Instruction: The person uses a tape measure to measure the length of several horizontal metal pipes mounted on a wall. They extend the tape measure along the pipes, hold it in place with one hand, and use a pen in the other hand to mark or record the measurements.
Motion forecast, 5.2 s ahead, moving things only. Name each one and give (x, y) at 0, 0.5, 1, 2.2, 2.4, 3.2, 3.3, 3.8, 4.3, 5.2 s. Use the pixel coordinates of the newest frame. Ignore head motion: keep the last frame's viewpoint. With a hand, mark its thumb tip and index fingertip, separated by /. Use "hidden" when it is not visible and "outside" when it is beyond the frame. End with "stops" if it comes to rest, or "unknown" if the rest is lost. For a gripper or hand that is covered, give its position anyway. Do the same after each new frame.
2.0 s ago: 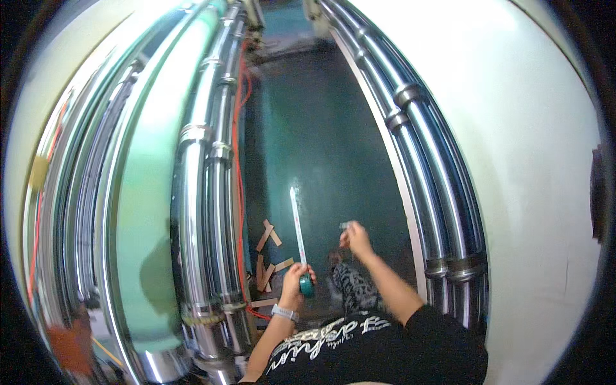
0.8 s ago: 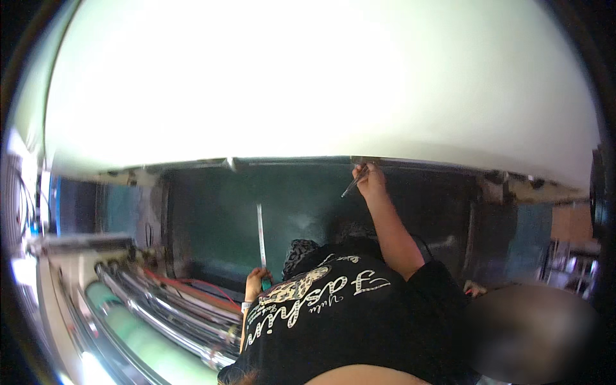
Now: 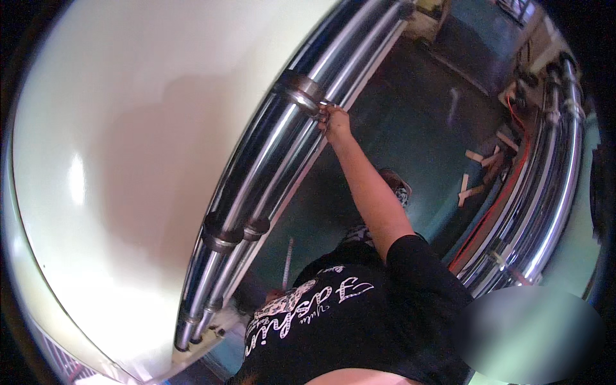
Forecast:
green tape measure: (286, 275) (285, 269) (297, 269) (317, 285) (310, 293) (286, 287) (281, 281) (262, 243) (238, 262) (238, 258)
silver hex keys: (324, 123) (322, 128) (324, 129) (339, 135) (314, 151) (325, 142) (321, 156) (324, 144) (324, 131) (325, 132)
left hand: (287, 292)/(288, 294) (284, 289)/(283, 291) (294, 284)/(291, 285) (311, 271)/(311, 273) (305, 277)/(306, 280) (281, 270)/(283, 271) (276, 261)/(278, 263) (262, 221)/(263, 224) (233, 245)/(230, 239) (227, 243)/(223, 236)
right hand: (327, 106)/(322, 107) (325, 106)/(320, 109) (324, 108)/(320, 113) (333, 102)/(334, 109) (312, 123)/(313, 126) (316, 110)/(322, 119) (312, 126)/(318, 134) (307, 121)/(311, 121) (307, 107)/(309, 102) (309, 105)/(310, 97)

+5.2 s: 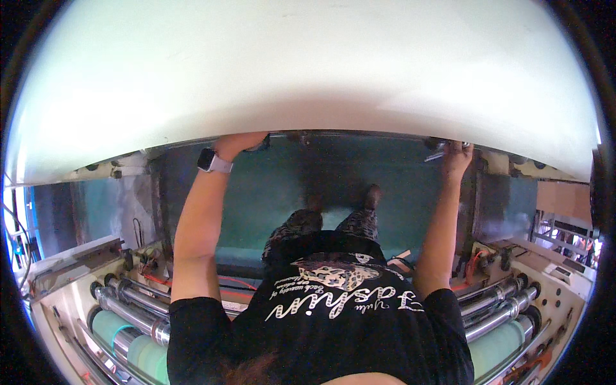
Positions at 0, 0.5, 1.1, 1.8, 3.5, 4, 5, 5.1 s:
green tape measure: (260, 144) (250, 143) (246, 143) (249, 142) (263, 139) (251, 141) stops
silver hex keys: (439, 154) (417, 164) (414, 166) (434, 157) (436, 157) (412, 165) (418, 170) (430, 165)
left hand: (269, 119)/(269, 107) (255, 122)/(253, 112) (257, 125)/(254, 117) (261, 117)/(258, 102) (282, 120)/(280, 106) (260, 121)/(258, 115) (266, 119)/(262, 111) (269, 119)/(264, 111)
right hand: (458, 133)/(462, 130) (450, 140)/(436, 141) (442, 137)/(436, 143) (451, 134)/(453, 131) (451, 135)/(454, 136) (443, 135)/(431, 136) (443, 138)/(440, 142) (447, 138)/(451, 142)

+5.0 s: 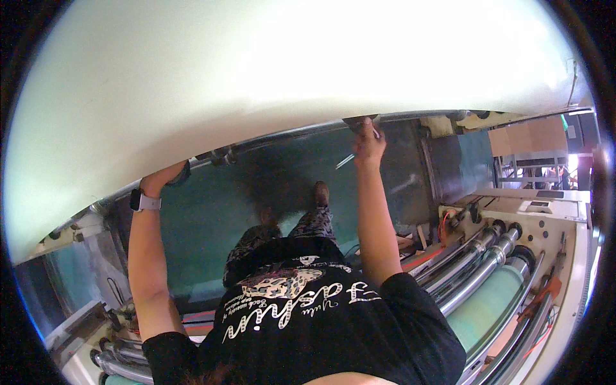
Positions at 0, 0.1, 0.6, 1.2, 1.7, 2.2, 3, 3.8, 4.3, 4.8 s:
green tape measure: (180, 174) (181, 174) (183, 174) (189, 169) (189, 169) (189, 167) (189, 165) (177, 196) (194, 179) (188, 180)
silver hex keys: (349, 158) (359, 150) (360, 140) (361, 138) (361, 139) (362, 136) (364, 136) (334, 199) (367, 136) (370, 132)
left hand: (188, 150)/(184, 143) (190, 149)/(185, 143) (197, 144)/(192, 130) (201, 142)/(198, 123) (202, 143)/(200, 125) (205, 142)/(200, 141) (204, 141)/(199, 142) (186, 178)/(182, 177) (195, 157)/(193, 156) (199, 153)/(195, 153)
right hand: (367, 120)/(366, 124) (370, 118)/(376, 121) (374, 111)/(376, 109) (376, 108)/(378, 110) (377, 108)/(378, 111) (378, 107)/(380, 108) (379, 105)/(381, 108) (328, 195)/(326, 200) (371, 114)/(373, 116) (377, 113)/(379, 116)

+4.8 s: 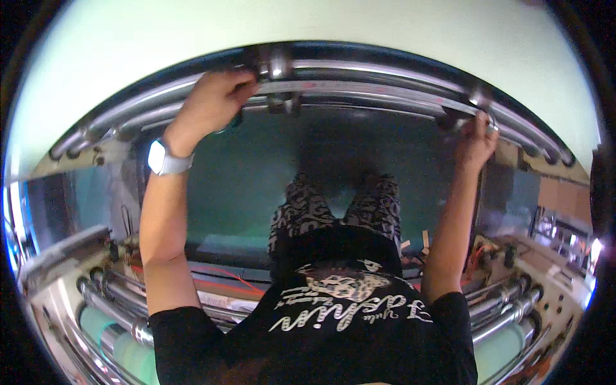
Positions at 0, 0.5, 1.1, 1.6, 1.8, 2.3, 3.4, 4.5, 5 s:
green tape measure: (231, 119) (236, 119) (242, 118) (243, 116) (236, 119) (229, 117) (230, 119) (235, 119) (244, 118)
silver hex keys: (466, 132) (464, 137) (464, 137) (464, 137) (466, 137) (428, 143) (427, 140) (466, 135) (462, 136)
right hand: (480, 113)/(480, 118) (483, 113)/(483, 115) (486, 112)/(486, 116) (485, 113)/(485, 116) (480, 115)/(482, 120) (462, 119)/(450, 120) (462, 117)/(450, 117) (478, 114)/(478, 119) (484, 108)/(483, 115)

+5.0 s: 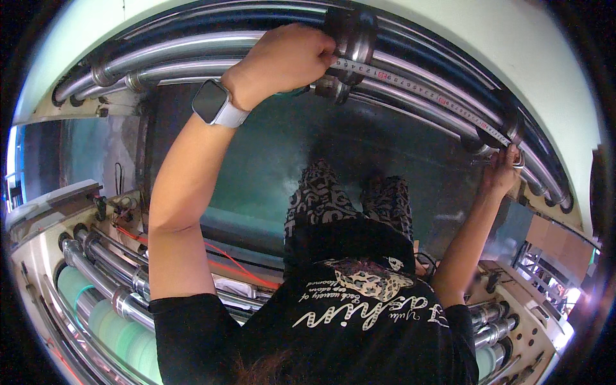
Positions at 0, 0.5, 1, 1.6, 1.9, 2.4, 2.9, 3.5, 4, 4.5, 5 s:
green tape measure: (291, 90) (294, 89) (295, 88) (295, 87) (295, 87) (288, 88) (304, 92) (308, 90) (305, 87) (292, 82) (306, 82)
silver hex keys: (489, 163) (488, 163) (487, 162) (486, 164) (486, 164) (484, 173) (492, 175) (487, 167) stops
left hand: (333, 58)/(324, 53) (333, 58)/(322, 54) (334, 56)/(323, 52) (335, 55)/(324, 51) (332, 55)/(323, 52) (317, 61)/(312, 56) (333, 71)/(333, 64) (354, 58)/(352, 41) (355, 66)/(347, 59) (345, 62)/(339, 58) (352, 54)/(342, 46)
right hand: (514, 144)/(512, 149) (515, 145)/(512, 151) (512, 148)/(511, 151) (513, 147)/(510, 151) (512, 147)/(509, 152) (503, 148)/(503, 155) (504, 154)/(503, 157) (507, 144)/(507, 150) stops

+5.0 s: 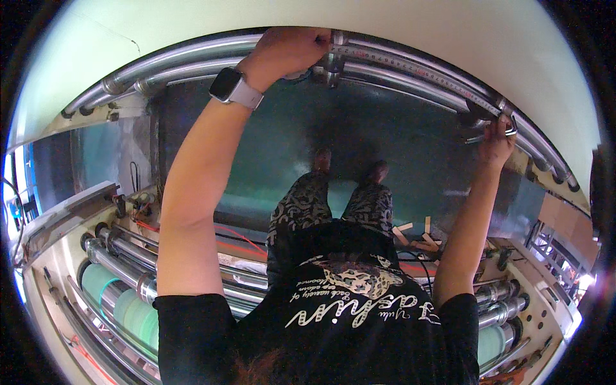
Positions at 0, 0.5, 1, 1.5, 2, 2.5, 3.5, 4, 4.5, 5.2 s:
green tape measure: (297, 74) (303, 76) (303, 76) (304, 76) (304, 72) (311, 72) (307, 73) (274, 140) (268, 139) (255, 167)
silver hex keys: (481, 139) (482, 137) (481, 138) (483, 139) (487, 138) (490, 139) (489, 142) (488, 180) (488, 162) (511, 143)
left hand: (332, 46)/(324, 39) (333, 48)/(324, 40) (334, 44)/(328, 31) (332, 46)/(328, 38) (332, 44)/(329, 41) (332, 42)/(328, 39) (332, 44)/(328, 39) (292, 126)/(291, 122) (288, 133)/(286, 132) (275, 153)/(272, 152)
right hand: (503, 116)/(502, 118) (503, 116)/(502, 119) (505, 117)/(503, 120) (504, 118)/(504, 121) (507, 117)/(508, 116) (509, 118)/(509, 116) (508, 119)/(508, 119) (505, 158)/(498, 159) (492, 152)/(485, 149) (498, 134)/(500, 127)

